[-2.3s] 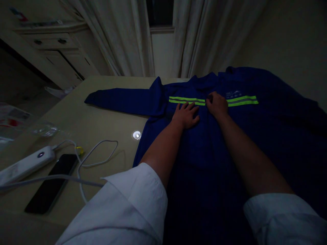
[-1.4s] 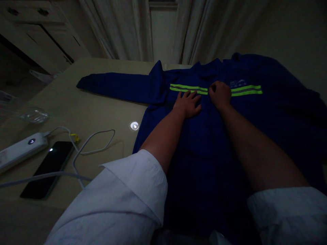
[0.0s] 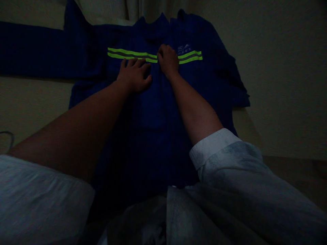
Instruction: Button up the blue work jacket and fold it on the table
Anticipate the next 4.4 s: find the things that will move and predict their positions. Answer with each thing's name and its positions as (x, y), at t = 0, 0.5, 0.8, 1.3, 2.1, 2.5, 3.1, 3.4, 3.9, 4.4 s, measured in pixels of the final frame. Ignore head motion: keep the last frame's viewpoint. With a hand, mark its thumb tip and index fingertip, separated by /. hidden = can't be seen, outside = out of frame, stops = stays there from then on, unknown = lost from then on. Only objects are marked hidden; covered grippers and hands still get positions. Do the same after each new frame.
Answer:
blue work jacket with reflective stripes: (158, 101) (155, 101) (155, 101) (155, 101) (156, 97) (156, 93) (155, 92) (153, 103) stops
left hand: (152, 77)/(153, 63) (152, 76)/(150, 64) (152, 76)/(150, 65) (152, 76)/(150, 64) (153, 77)/(153, 64) (154, 77)/(150, 66) (153, 77)/(150, 66) (152, 77)/(151, 65) (155, 59)/(154, 59) (154, 62)/(159, 55)
right hand: (158, 52)/(157, 54) (158, 52)/(156, 54) (157, 52)/(156, 54) (157, 52)/(156, 54) (156, 53)/(158, 52) (157, 52)/(159, 50) (158, 50)/(158, 52) (158, 51)/(157, 52) (157, 51)/(155, 52) (161, 60)/(158, 60)

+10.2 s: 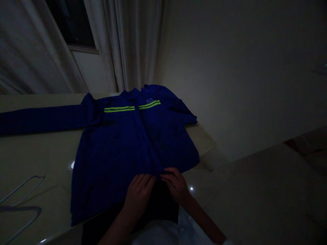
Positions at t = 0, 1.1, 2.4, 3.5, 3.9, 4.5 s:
left hand: (148, 183)/(156, 180) (150, 182)/(156, 182) (154, 179)/(158, 179) (153, 181)/(157, 179) stops

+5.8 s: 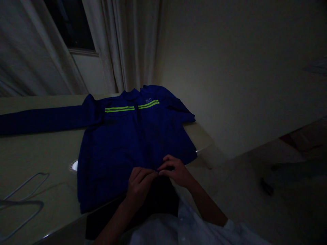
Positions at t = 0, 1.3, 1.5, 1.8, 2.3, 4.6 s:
blue work jacket with reflective stripes: (138, 136) (142, 144) (142, 145) (143, 148) (145, 155) (145, 141)
left hand: (152, 176)/(157, 175) (154, 181)/(156, 182) unknown
right hand: (159, 172)/(158, 171) (156, 179)/(156, 175) (156, 176)/(157, 175) (156, 176)/(155, 175) (158, 175)/(158, 175) (161, 120)/(161, 117)

